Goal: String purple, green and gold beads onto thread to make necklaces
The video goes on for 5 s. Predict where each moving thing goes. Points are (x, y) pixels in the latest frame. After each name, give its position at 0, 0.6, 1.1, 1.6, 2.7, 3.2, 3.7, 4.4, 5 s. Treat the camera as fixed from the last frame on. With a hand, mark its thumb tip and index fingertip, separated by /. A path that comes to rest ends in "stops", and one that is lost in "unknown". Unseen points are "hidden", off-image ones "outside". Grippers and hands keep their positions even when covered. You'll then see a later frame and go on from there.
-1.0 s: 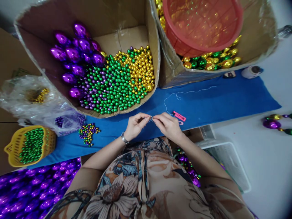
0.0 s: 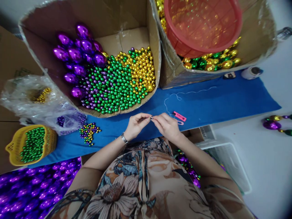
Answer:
metal beading needle: (151, 117) (151, 117) (151, 116) (151, 116) (151, 117) (151, 117) (151, 116) (150, 114) (147, 109)
left hand: (151, 119)/(151, 117) (150, 119)/(151, 117) (150, 118)/(150, 116) (150, 118)/(150, 116) (150, 118)/(150, 116) (150, 119)/(150, 116) (150, 118)/(150, 116) (149, 119)/(150, 117) (146, 111)/(145, 109)
right hand: (153, 120)/(152, 119) (153, 120)/(151, 119) (155, 119)/(152, 117) (155, 119)/(152, 118) (155, 120)/(152, 118) (155, 120)/(152, 119) (154, 120)/(151, 119) (156, 117)/(152, 115) (148, 113)/(149, 105)

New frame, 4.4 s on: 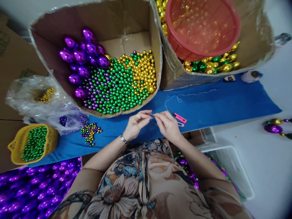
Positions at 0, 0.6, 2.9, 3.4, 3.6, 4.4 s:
white thread: (177, 96) (176, 96) (161, 100) (169, 97) stops
metal beading needle: (151, 115) (148, 109) (142, 115) (143, 115) (143, 116) (145, 118)
left hand: (150, 120)/(151, 118) (148, 112)/(146, 109) (143, 119)/(142, 115) (143, 119)/(142, 115) (143, 119)/(143, 115) (145, 121)/(146, 120)
right hand: (157, 118)/(153, 116) (149, 113)/(150, 106) (169, 175)/(150, 170) (146, 118)/(144, 115) (147, 117)/(146, 108) (149, 117)/(144, 110)

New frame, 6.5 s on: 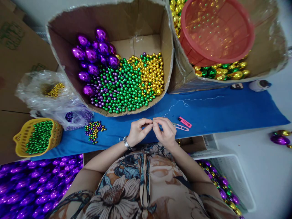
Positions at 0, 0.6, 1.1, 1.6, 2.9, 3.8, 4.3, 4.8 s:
white thread: (179, 101) (178, 101) (179, 101) (179, 102) (174, 110) (170, 115) (160, 117) (144, 123)
metal beading needle: hidden hidden hidden hidden (143, 118) (136, 123) (128, 125) (126, 140)
left hand: (154, 125)/(154, 125) (153, 125)/(153, 125) (152, 126)/(153, 125) (154, 129)/(153, 130) (145, 122)/(143, 120) (138, 127)/(138, 125) (130, 127)/(131, 126) (119, 129)/(124, 129)
right hand: (155, 124)/(153, 122) (155, 124)/(151, 122) (153, 124)/(151, 122) (152, 126)/(150, 125) (168, 132)/(170, 131) (158, 123)/(158, 117) (181, 114)/(181, 114) (126, 136)/(119, 138)

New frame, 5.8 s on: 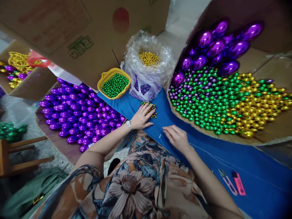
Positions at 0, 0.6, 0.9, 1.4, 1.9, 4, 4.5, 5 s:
metal beading needle: (163, 128) (160, 127) (160, 126) (161, 124) (158, 112) (158, 113) (158, 113) (161, 116)
left hand: (154, 124)/(156, 111) (122, 89)/(116, 82) (123, 89)/(120, 85) (126, 84)/(124, 83) (155, 113)/(154, 113) (159, 44)/(149, 51) (159, 112)/(153, 112) (158, 120)/(156, 115)
right hand: (166, 132)/(162, 129) (163, 130)/(160, 128) (162, 130)/(159, 127) (163, 128)/(160, 125) (159, 118)/(159, 113) (159, 119)/(158, 113) (160, 119)/(159, 113) (162, 120)/(162, 115)

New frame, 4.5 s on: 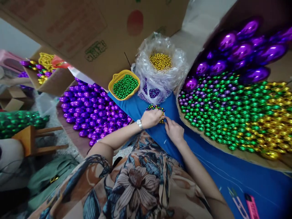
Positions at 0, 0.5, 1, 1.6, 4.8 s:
white thread: (212, 168) (215, 170) (214, 171) (213, 170) (209, 162)
left hand: (165, 117)/(159, 116) (165, 125)/(163, 118) (165, 122)/(167, 120) (151, 94)/(151, 95) (156, 102)/(159, 99)

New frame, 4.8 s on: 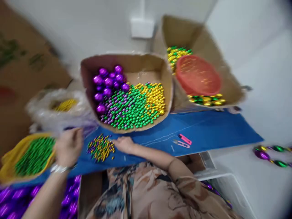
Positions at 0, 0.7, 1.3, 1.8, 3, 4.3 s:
metal beading needle: (112, 141) (114, 140) (115, 137) (114, 141) (121, 146) (119, 139)
left hand: (85, 140)/(87, 135) (109, 143)/(110, 140) (106, 152)/(102, 143) (119, 152)/(109, 137) (110, 151)/(98, 140) (51, 145)/(47, 146)
right hand: (118, 144)/(114, 141) (117, 145)/(115, 140) (119, 142)/(118, 137) (118, 145)/(116, 141) (125, 151)/(123, 146) (123, 144)/(121, 139)

